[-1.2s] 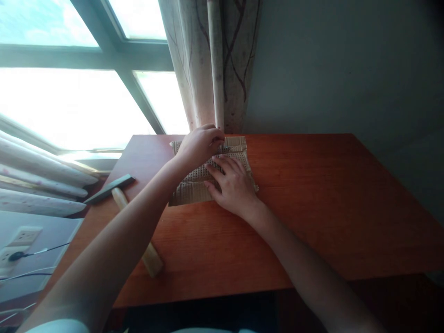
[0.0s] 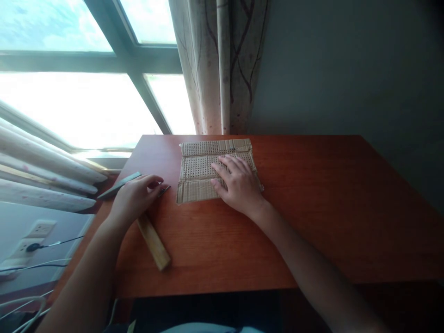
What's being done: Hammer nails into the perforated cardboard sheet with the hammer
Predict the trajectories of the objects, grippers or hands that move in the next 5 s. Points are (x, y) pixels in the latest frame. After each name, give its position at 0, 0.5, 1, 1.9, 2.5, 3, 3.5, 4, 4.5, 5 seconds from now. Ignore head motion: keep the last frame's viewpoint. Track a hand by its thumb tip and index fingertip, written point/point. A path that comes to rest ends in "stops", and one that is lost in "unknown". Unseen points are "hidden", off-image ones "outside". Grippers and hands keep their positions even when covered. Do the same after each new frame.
metal nail: hidden hidden hidden (231, 149) (178, 141) (155, 188) hidden hidden hidden hidden
metal nail: hidden hidden hidden hidden hidden hidden hidden (231, 148) (232, 147) (173, 147)
left hand: (163, 186)/(162, 184) (160, 178)/(160, 176) (189, 159)/(194, 157) (227, 150)/(227, 151) (168, 138)/(168, 138) (152, 187)/(154, 185) (166, 166)/(170, 161) (227, 151)/(228, 150) (230, 140)/(230, 143) (165, 140)/(165, 142)
right hand: (214, 180)/(213, 165) (215, 183)/(213, 167) (229, 170)/(228, 159) stops

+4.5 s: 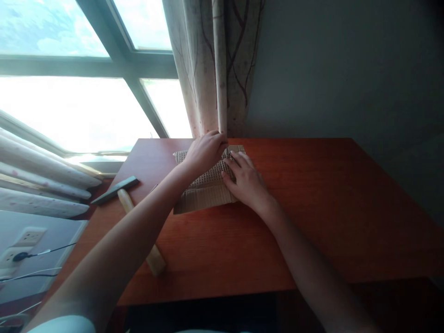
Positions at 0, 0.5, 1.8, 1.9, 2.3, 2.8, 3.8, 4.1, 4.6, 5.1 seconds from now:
metal nail: (228, 151) (169, 151) hidden hidden hidden hidden hidden hidden hidden hidden
metal nail: hidden hidden (228, 153) (230, 152) (221, 125) (157, 189) hidden hidden hidden hidden
left hand: (226, 144)/(226, 147) (161, 145)/(162, 146) (227, 155)/(229, 151) (229, 154)/(231, 152) (215, 119)/(216, 119) (158, 189)/(144, 192) (178, 171)/(184, 169) (175, 169)/(185, 169) (174, 173)/(183, 171) (188, 177)/(192, 170)
right hand: (224, 173)/(224, 161) (225, 173)/(224, 161) (224, 173)/(223, 161) (224, 173)/(223, 161) (224, 173)/(224, 161) (224, 173)/(224, 161) (225, 172)/(225, 159) (224, 172)/(226, 158) (231, 169)/(233, 153) (245, 160)/(244, 152)

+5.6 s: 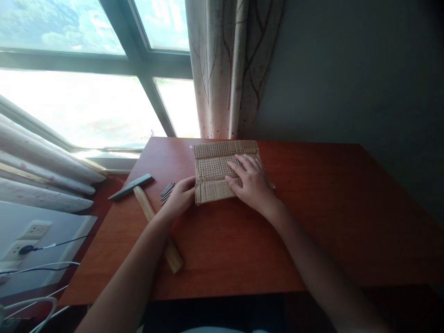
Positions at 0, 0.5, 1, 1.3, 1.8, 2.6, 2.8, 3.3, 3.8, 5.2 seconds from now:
perforated cardboard sheet: (229, 169) (186, 150) (180, 148) stops
left hand: (206, 188)/(210, 186) (205, 199)/(211, 202) (208, 198)/(212, 198) (234, 221)/(240, 217) (244, 213)/(249, 215) (258, 208)/(249, 222) stops
right hand: (228, 177)/(228, 163) (182, 155)/(186, 147) (193, 194)/(187, 187) (231, 196)/(220, 201) (233, 196)/(221, 191) (229, 206)/(219, 197) stops

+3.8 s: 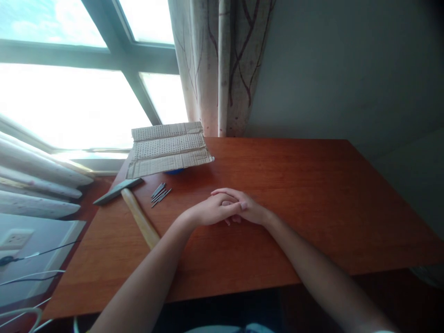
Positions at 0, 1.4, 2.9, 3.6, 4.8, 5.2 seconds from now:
left hand: (250, 206)/(242, 221) (251, 205)/(242, 222) (249, 223)/(244, 228) (251, 216)/(244, 224) (248, 222)/(242, 223) (248, 222)/(240, 223)

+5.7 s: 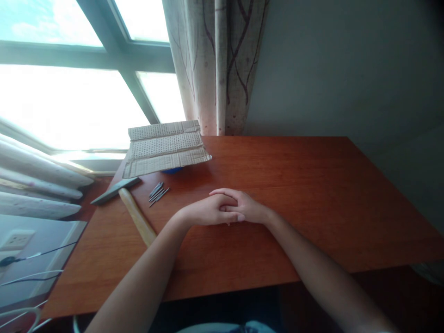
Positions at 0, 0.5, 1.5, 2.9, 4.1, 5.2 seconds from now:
left hand: (246, 221)/(235, 220) (246, 221)/(235, 220) (236, 232)/(237, 221) (233, 214)/(242, 213) (231, 209)/(240, 211) (214, 187)/(218, 185)
right hand: (218, 212)/(210, 197) (218, 211)/(211, 196) (221, 216)/(210, 198) (219, 208)/(213, 192) (228, 198)/(216, 192) (229, 186)/(228, 192)

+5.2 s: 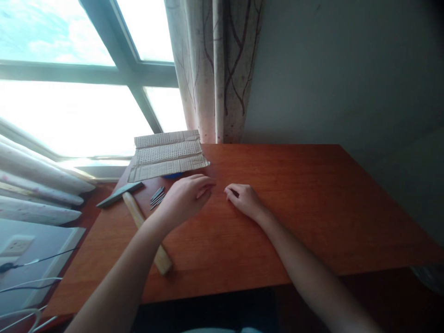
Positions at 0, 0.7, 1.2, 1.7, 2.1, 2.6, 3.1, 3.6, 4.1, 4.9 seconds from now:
perforated cardboard sheet: (169, 154) (169, 154) (169, 154) (169, 153) (178, 156) (228, 175) (228, 173) (223, 174) stops
blue support base: (173, 176) (173, 176) (173, 176) (174, 174) (182, 179) hidden hidden hidden hidden hidden
left hand: (211, 190)/(215, 189) (148, 159)/(144, 153) (154, 150)/(148, 143) (159, 153)/(146, 141) (168, 156)/(154, 142) (211, 186)/(203, 164) (202, 171)/(198, 159) (202, 167)/(199, 158) (201, 169)/(197, 158) (231, 181)/(235, 177)
right hand: (227, 190)/(225, 196) (226, 192)/(225, 196) (226, 191)/(225, 196) (226, 192)/(224, 196) (235, 181)/(233, 186) (265, 161)/(258, 168) (266, 163)/(261, 165) (263, 165)/(259, 171) stops

